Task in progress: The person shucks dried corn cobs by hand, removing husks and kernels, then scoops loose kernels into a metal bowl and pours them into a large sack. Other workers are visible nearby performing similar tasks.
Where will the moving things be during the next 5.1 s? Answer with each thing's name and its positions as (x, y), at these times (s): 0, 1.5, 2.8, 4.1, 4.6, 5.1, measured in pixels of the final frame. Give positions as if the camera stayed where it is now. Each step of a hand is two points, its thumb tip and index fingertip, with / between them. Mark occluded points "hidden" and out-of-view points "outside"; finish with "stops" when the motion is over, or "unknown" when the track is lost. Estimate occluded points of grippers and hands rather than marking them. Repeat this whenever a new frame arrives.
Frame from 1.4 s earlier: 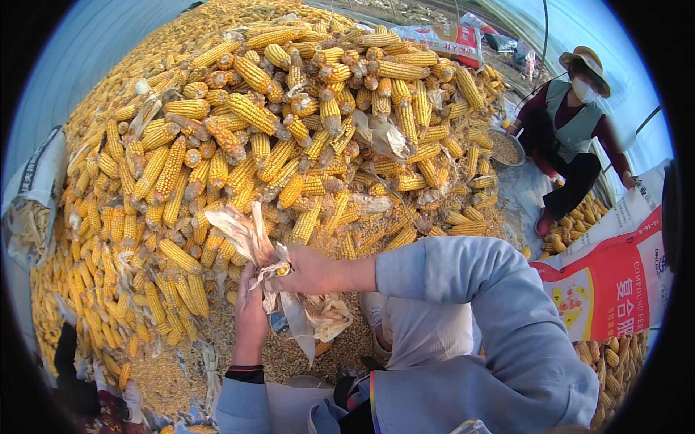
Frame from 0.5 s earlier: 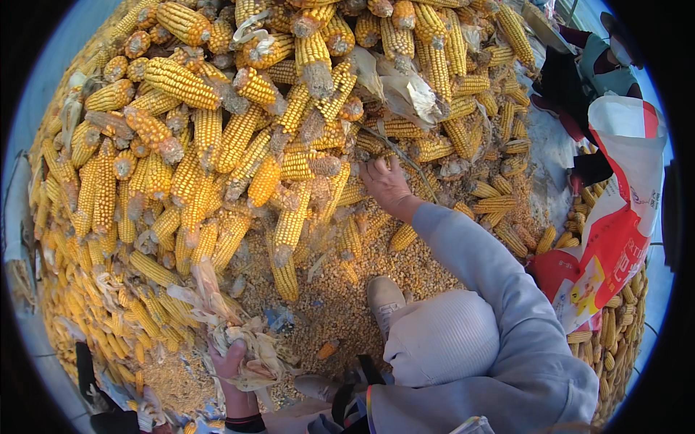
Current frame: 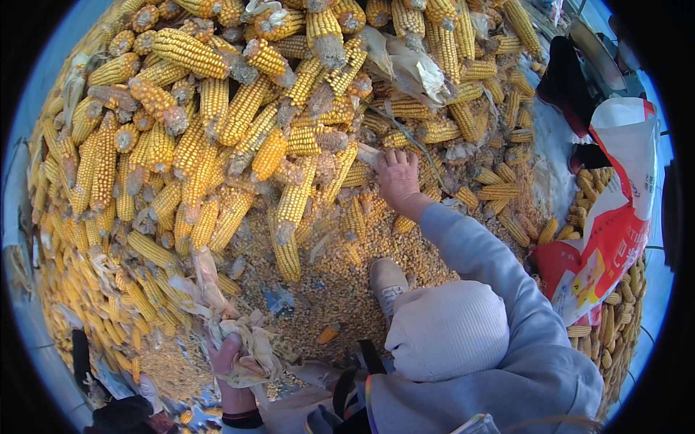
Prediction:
bunch of dried corn husks: (239, 339) (276, 355) stops
large corn cob with pale husk: (369, 155) (232, 307) (219, 261) (144, 308) (178, 281) (235, 310)
loose pale corn husk: hidden hidden hidden (257, 358) (290, 346) (284, 372)
left hand: (232, 336)/(221, 306) (163, 297)/(172, 278) (264, 300)/(225, 265) (186, 333)/(176, 306) (244, 341)/(216, 295) (280, 338)/(251, 312)
right hand: (381, 176)/(380, 152) (285, 331)/(257, 287) (167, 209)/(173, 202) (249, 378)/(220, 331) (164, 318)/(171, 273) (157, 287)/(155, 254)

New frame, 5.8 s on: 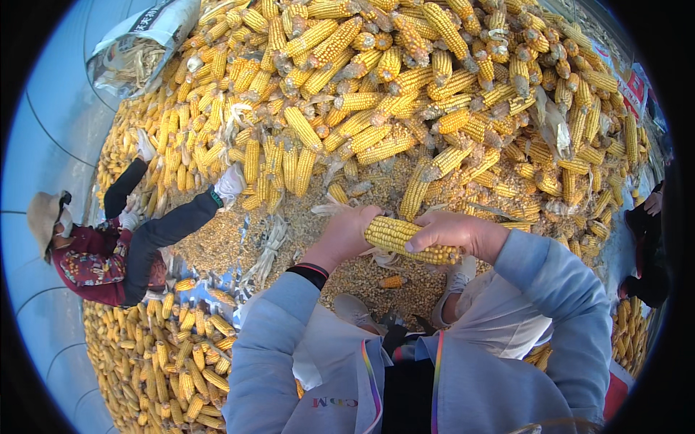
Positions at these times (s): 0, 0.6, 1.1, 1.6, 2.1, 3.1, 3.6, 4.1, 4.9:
bunch of dried corn husks: (382, 258) (382, 258) (382, 258) (382, 258) (382, 258) (382, 258) (358, 242) (374, 203) (461, 207)
large corn cob with pale husk: (410, 240) (400, 243) (419, 173) (372, 211) (393, 230) (367, 210) hidden hidden hidden
loose pale corn husk: (331, 209) (330, 214) (375, 116) (309, 160) (321, 177) hidden hidden hidden (384, 235)
left hand: (384, 238)/(379, 218) (381, 230)/(371, 218) (374, 207)/(359, 169) (341, 169)/(343, 164) (299, 167)/(289, 160) (383, 192)/(378, 184) (370, 224)/(362, 197) (375, 178)/(365, 153) (387, 244)/(383, 232)
right hand: (406, 248)/(403, 248) (393, 240)/(390, 245) (407, 187)/(413, 177) (390, 253)/(388, 198) (402, 229)/(391, 228) (376, 222)/(371, 229) (395, 163)/(385, 170) (370, 209)/(373, 169) (457, 215)/(455, 181)

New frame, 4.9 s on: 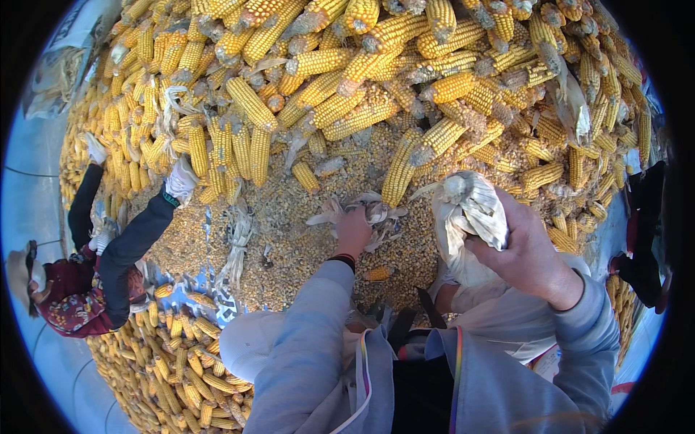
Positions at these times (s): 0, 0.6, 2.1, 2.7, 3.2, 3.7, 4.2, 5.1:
bunch of dried corn husks: (469, 222) (520, 343) hidden (200, 154) (57, 152) (20, 174) hidden hidden
loose pale corn husk: (364, 215) (324, 191) hidden hidden hidden hidden hidden hidden
left hand: (368, 225)/(362, 210) (315, 201)/(315, 181) (476, 169)/(431, 77) (278, 190)/(257, 153) (201, 214)/(192, 214) (208, 185)/(207, 181) (224, 212)/(230, 211) (226, 225)/(225, 226)
right hand: (467, 244)/(467, 195) (430, 218)/(437, 169) (473, 146)/(442, 127) (280, 145)/(285, 142) (158, 113)/(138, 107) (46, 118)/(32, 130) (166, 64)/(157, 55) (444, 369)/(460, 374)

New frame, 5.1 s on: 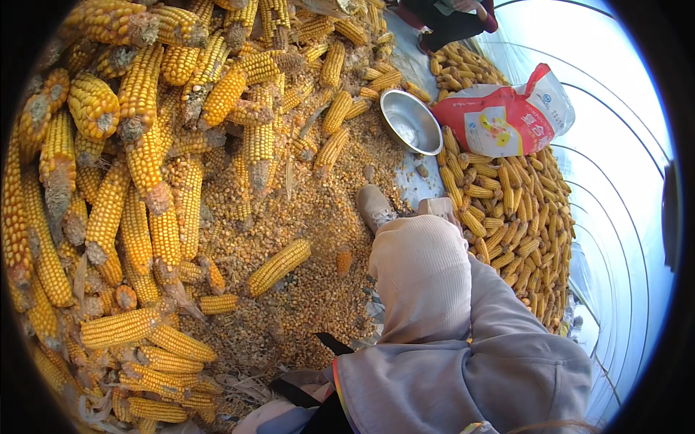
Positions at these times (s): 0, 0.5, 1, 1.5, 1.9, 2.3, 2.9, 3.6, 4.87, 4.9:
medium yellow corn cob: hidden hidden hidden (317, 173) (325, 192) (354, 357) hidden hidden hidden hidden
short yellow cob piece: (219, 304) (219, 304) (219, 304) (219, 304) (219, 304) (219, 304) (219, 304) (231, 279) hidden hidden
left hand: (236, 401)/(236, 402) (259, 425)/(258, 427) (300, 385)/(287, 377) (336, 328)/(308, 316) (346, 281)/(320, 265) (384, 378)/(367, 396) (371, 425)/outside (252, 284)/(240, 274) (259, 272)/(234, 260) (257, 258)/(229, 246)
right hand: (441, 228)/(449, 216) (443, 220)/(429, 211) (433, 200)/(418, 199) (337, 166)/(321, 158) (344, 182)/(325, 175) (452, 217)/(459, 223) (454, 204)/(448, 207) (424, 155)/(400, 152) (434, 148)/(416, 146) (431, 147)/(413, 144)

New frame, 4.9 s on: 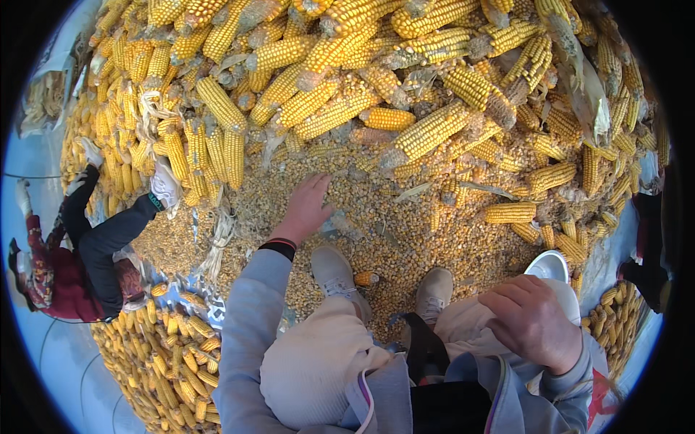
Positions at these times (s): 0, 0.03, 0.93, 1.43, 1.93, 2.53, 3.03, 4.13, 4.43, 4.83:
short orange cob piece: hidden hidden (326, 194) (326, 194) (326, 194) (326, 194) (326, 194) (326, 194) (326, 194) (311, 208)
small partly bare cob piece: hidden hidden (387, 188) (383, 209) (383, 209) (383, 209) (383, 209) (383, 209) (383, 209) (324, 232)
left hand: (326, 206)/(326, 179) (337, 198)/(336, 170) (368, 188)/(373, 182) (392, 170)/(383, 172) (376, 181)/(372, 177) (365, 183)/(365, 180) (356, 190)/(358, 181) (185, 368)/(164, 362) (232, 333)/(220, 312) (317, 245)/(316, 223)
right hand: (496, 321)/(488, 297) (497, 318)/(490, 293) (496, 301)/(490, 271) (494, 302)/(491, 274) (498, 307)/(499, 281) (507, 302)/(509, 276) (510, 317)/(513, 287) (495, 357)/(489, 340) (490, 355)/(486, 338) (491, 325)/(490, 304)

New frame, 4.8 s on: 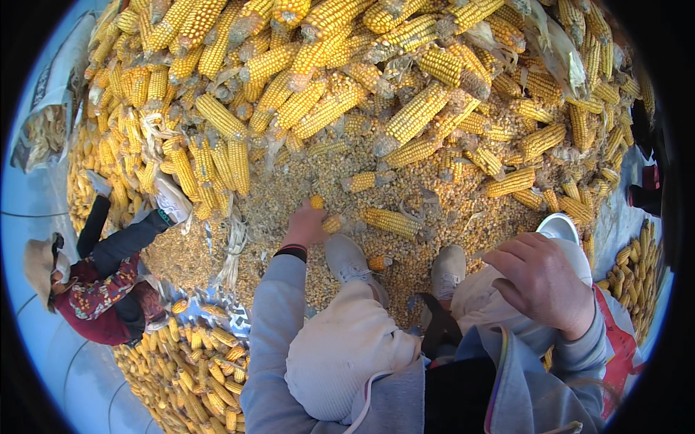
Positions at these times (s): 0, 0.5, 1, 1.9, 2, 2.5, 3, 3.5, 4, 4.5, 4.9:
small pale yellow cob: (329, 149) (329, 149) (329, 149) (358, 170) (358, 183) hidden hidden hidden hidden hidden hidden
small gray-tipped corn cob: (366, 181) (366, 181) (366, 181) (366, 181) (366, 181) (366, 181) (366, 181) (366, 181) (366, 181) (366, 181) (374, 201)
left hand: (328, 239)/(324, 219) (213, 379)/(199, 376) (323, 189)/(320, 166) (352, 195)/(342, 164) (351, 205)/(341, 176) (222, 352)/(218, 349) (358, 184)/(362, 170) (316, 212)/(312, 208) (329, 181)/(333, 174) (293, 203)/(289, 198) (382, 215)/(374, 194)
right hand: (501, 282)/(495, 259) (486, 318)/(486, 306) (491, 292)/(480, 271) (506, 267)/(498, 241) (505, 268)/(498, 242) (507, 302)/(501, 281) (508, 273)/(500, 243) (510, 279)/(504, 247) (505, 268)/(497, 234) (513, 279)/(507, 244) (515, 275)/(511, 242)

